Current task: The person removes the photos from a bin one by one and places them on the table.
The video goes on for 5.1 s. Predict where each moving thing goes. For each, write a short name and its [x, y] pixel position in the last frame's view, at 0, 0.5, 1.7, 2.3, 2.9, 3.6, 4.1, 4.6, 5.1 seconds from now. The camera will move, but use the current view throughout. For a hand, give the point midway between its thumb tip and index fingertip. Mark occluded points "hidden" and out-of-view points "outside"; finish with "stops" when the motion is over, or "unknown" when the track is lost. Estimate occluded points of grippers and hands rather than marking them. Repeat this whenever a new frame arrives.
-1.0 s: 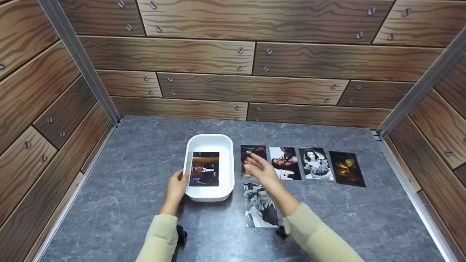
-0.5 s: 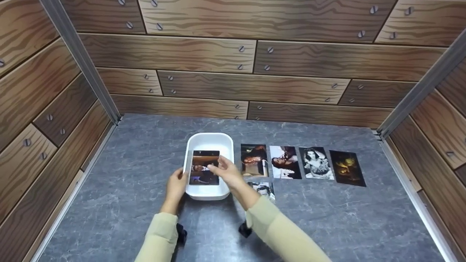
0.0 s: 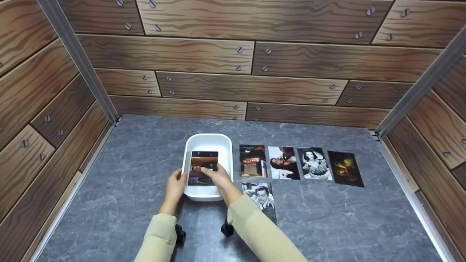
color photo of a man in a dark suit: [203, 168] [203, 168] [201, 161] [266, 151] [299, 202] [295, 205] stops
right hand: [218, 169] [219, 170] [219, 165] [283, 160] [316, 207] [314, 212] [315, 212] [316, 196] [282, 155]

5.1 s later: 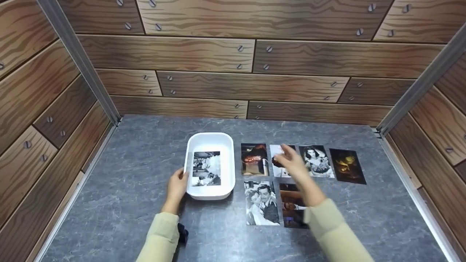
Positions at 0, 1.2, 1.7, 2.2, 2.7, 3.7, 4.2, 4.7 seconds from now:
black-and-white photo of a group scene: [206, 168] [206, 168] [219, 161] [234, 154] [248, 146] [333, 203] [327, 207] [329, 204]
right hand: [284, 154] [223, 167] unknown

